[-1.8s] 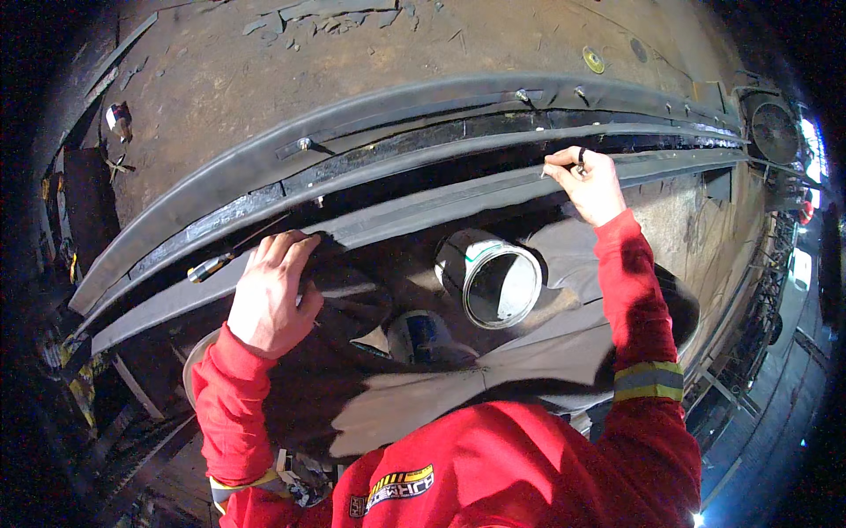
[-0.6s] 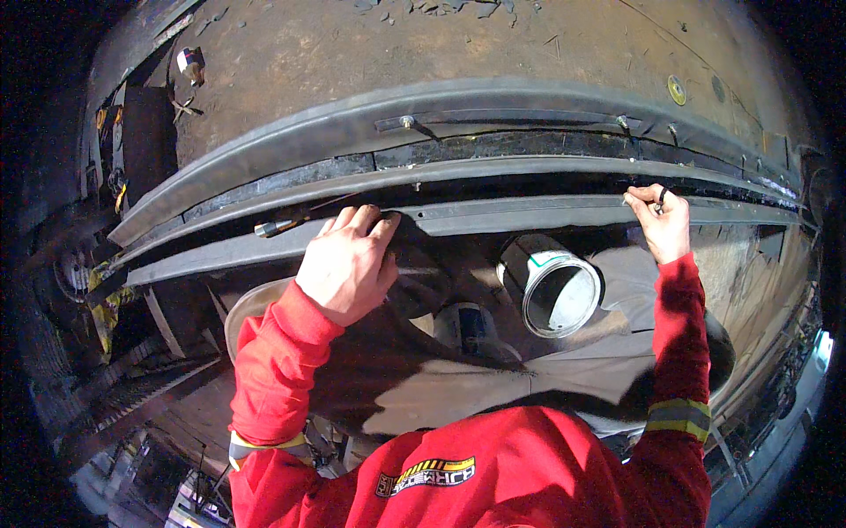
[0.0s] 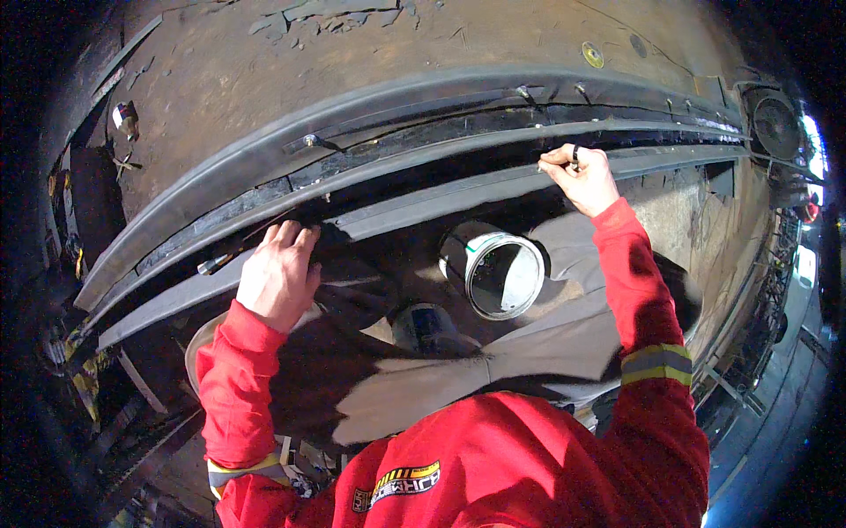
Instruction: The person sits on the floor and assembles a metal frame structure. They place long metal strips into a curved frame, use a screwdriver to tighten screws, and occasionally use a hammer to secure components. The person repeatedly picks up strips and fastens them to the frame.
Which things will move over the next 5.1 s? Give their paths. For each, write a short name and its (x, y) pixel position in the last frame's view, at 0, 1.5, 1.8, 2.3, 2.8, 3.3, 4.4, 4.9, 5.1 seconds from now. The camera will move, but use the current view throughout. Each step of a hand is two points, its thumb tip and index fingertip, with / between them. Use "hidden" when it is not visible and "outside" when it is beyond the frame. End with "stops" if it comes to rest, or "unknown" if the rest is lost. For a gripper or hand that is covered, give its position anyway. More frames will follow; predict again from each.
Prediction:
left hand: (311, 270)/(313, 231) (316, 249)/(309, 225) (321, 231)/(318, 214) (316, 222)/(315, 214) (317, 227)/(317, 220) (319, 231)/(318, 221) (316, 227)/(313, 217) (305, 264)/(315, 223) (309, 268)/(316, 220)
right hand: (544, 166)/(545, 160) (535, 153)/(540, 144) (532, 149)/(538, 140) (531, 147)/(534, 142) (535, 158)/(538, 150) (538, 164)/(542, 158) (543, 179)/(539, 160) (546, 166)/(541, 165) (493, 200)/(484, 199)

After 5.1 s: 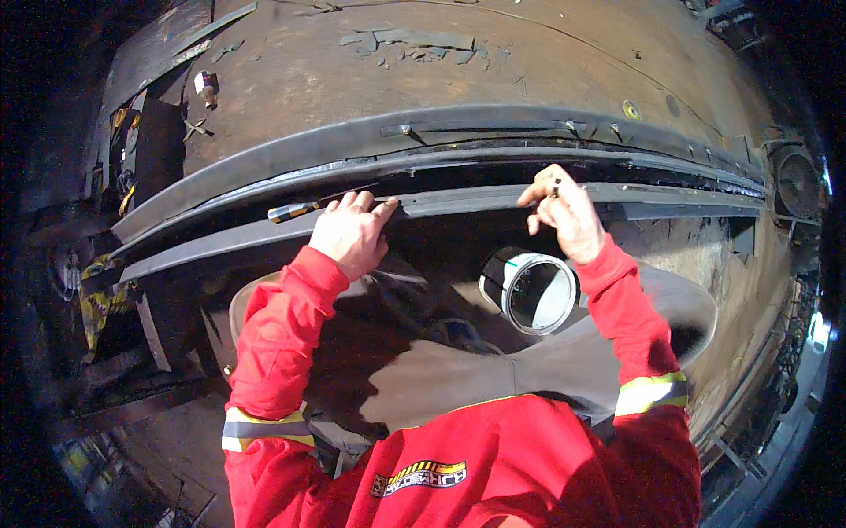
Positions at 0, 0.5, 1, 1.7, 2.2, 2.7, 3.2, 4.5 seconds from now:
left hand: (376, 240)/(392, 199) (379, 250)/(391, 201) (375, 253)/(392, 203) (378, 249)/(390, 207) (380, 244)/(390, 206) (389, 233)/(387, 182) (370, 215)/(400, 142) (346, 165)/(337, 135)
right hand: (544, 201)/(537, 198) (448, 190)/(455, 183) (415, 193)/(423, 190) (414, 203)/(419, 202) (434, 224)/(420, 200) (453, 214)/(435, 185) (474, 195)/(456, 136) (571, 144)/(570, 143)

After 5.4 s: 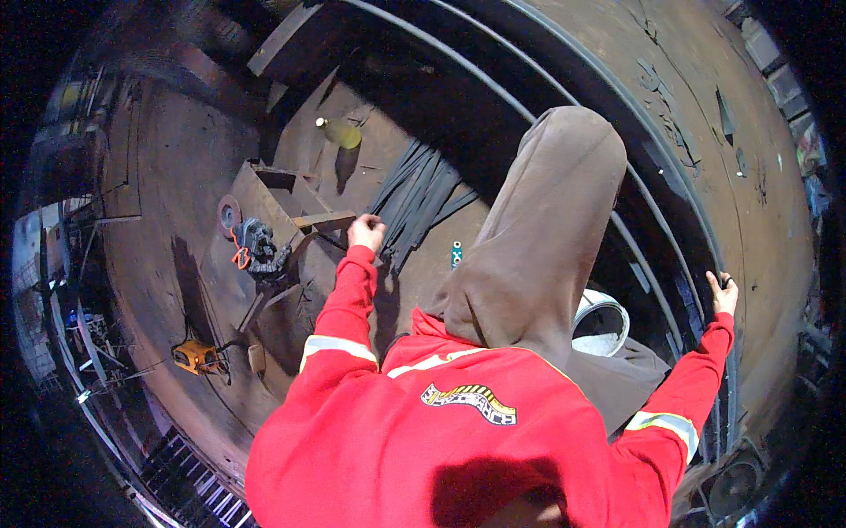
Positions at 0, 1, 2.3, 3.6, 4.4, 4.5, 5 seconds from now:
flat dark metal strip with end holes: hidden hidden hidden hidden (384, 231) (377, 193) (418, 86)
left hand: (382, 224)/(378, 218) (386, 258)/(385, 252) (375, 248)/(371, 240) (407, 268)/(399, 261) (373, 220)/(372, 220) (342, 215)/(343, 215) (120, 115)/(145, 98)
right hand: (711, 275)/(719, 276) (730, 279)/(747, 272) (736, 291)/(746, 277) (728, 284)/(737, 271) (736, 282)/(745, 273) (733, 271)/(743, 261) (715, 229)/(720, 210)

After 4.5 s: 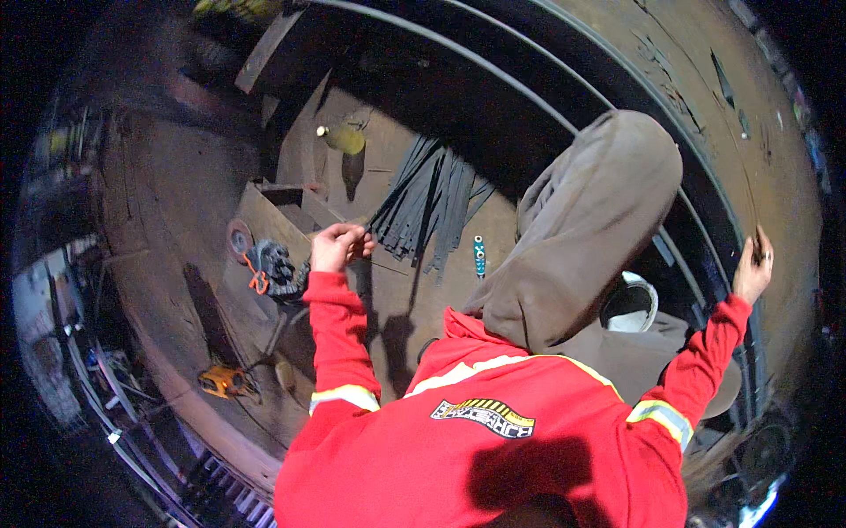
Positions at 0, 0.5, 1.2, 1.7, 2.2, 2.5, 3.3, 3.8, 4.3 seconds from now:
flat dark metal strip with end holes: (389, 201) (446, 88) (711, 184) (695, 194) (704, 200) (707, 208) (757, 282) (769, 224) (733, 97)
teal-handled screwdriver: (480, 260) (480, 260) (480, 260) (480, 260) (480, 260) (480, 260) (480, 260) (480, 260) (494, 243)
left hand: (356, 228)/(356, 228) (90, 174)/(118, 145) (646, 83)/(642, 78) (635, 126)/(632, 120) (640, 139)/(645, 129) (645, 175)/(648, 161) (601, 222)/(593, 218) (463, 246)/(455, 246) (495, 253)/(480, 244)
right hand: (751, 238)/(759, 227) (737, 203)/(739, 184) (745, 261)/(749, 247) (725, 256)/(727, 248) (734, 259)/(742, 254) (744, 249)/(753, 244) (765, 240)/(767, 214) (778, 202)/(773, 136) (740, 137)/(714, 87)

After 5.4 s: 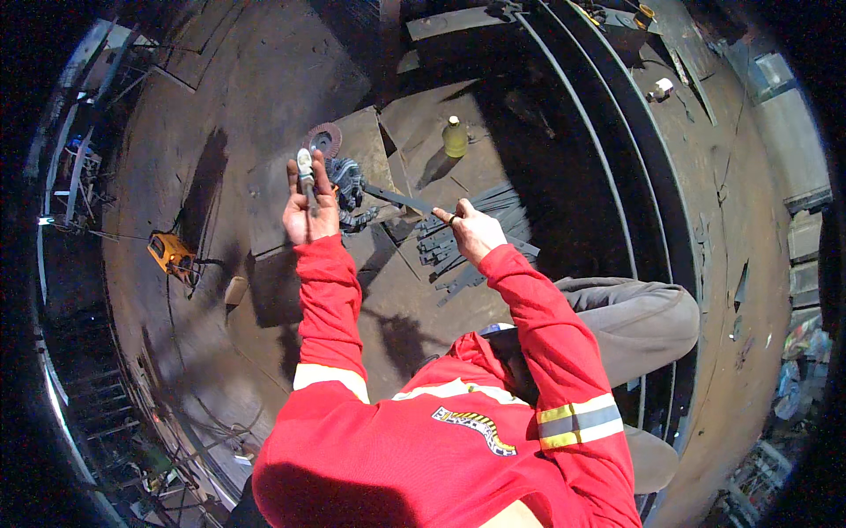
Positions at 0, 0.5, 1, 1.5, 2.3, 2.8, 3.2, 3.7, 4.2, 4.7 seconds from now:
flat dark metal strip with end holes: (447, 219) (453, 219) (439, 231) (446, 233) (449, 232) (494, 182) (513, 180) (498, 187) (483, 187) (463, 198)
teal-handled screwdriver: (308, 181) (343, 176) (346, 185) (351, 180) (311, 181) (307, 180) (309, 177) (310, 175) (309, 175) (303, 174)
left hand: (304, 192)/(288, 162) (311, 144)/(356, 154) (320, 148)/(339, 174) (335, 143)/(347, 169) (303, 158)/(316, 179) (298, 157)/(313, 178) (301, 154)/(315, 176) (305, 152)/(317, 174) (304, 153)/(315, 175) (273, 141)/(300, 171)
right hand: (458, 227)/(436, 212) (459, 227)/(439, 203) (439, 245)/(419, 218) (444, 244)/(426, 218) (438, 236)/(435, 221) (491, 173)/(504, 167) (510, 172)/(510, 170) (506, 178)/(508, 184) (493, 180)/(495, 181) (456, 193)/(461, 190)

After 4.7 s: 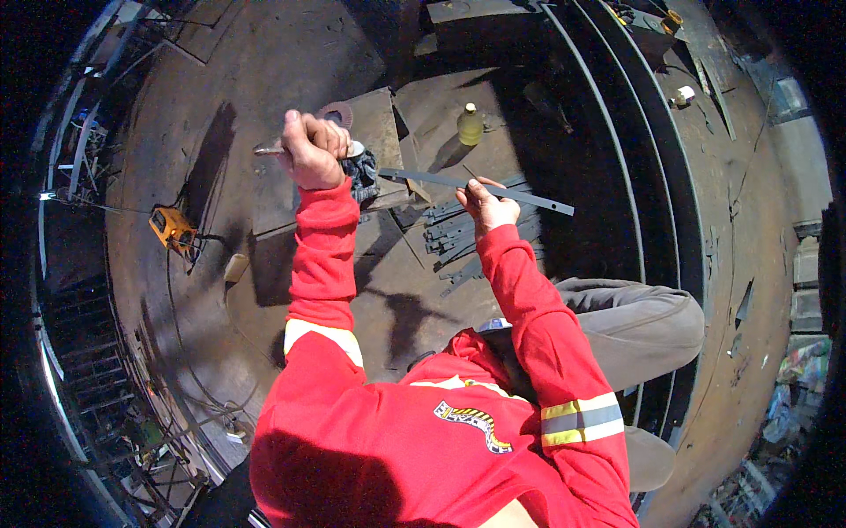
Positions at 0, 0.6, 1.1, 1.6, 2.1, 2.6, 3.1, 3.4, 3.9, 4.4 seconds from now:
flat dark metal strip with end holes: (478, 187) (476, 193) (478, 196) (477, 195) (478, 198) (487, 170) (516, 163) (584, 157) (696, 364) (667, 370)
teal-handled screwdriver: (315, 150) (351, 158) (365, 167) (365, 159) (368, 164) (320, 164) (320, 164) (320, 164) hidden hidden
left hand: (285, 113)/(312, 147) (332, 125)/(358, 151) (354, 138)/(366, 164) (352, 125)/(365, 152) (365, 134)/(370, 161) (374, 153)/(363, 146) (376, 147)/(367, 139) (438, 115)/(419, 72) (709, 265)/(713, 261) (667, 306)/(672, 295)
right hand: (472, 182)/(477, 179) (471, 190)/(477, 188) (467, 191)/(473, 189) (465, 189)/(472, 189) (465, 190)/(471, 189) (500, 169)/(498, 172) (525, 157)/(525, 163) (574, 140)/(577, 141) (702, 373)/(702, 366) (672, 363)/(660, 373)

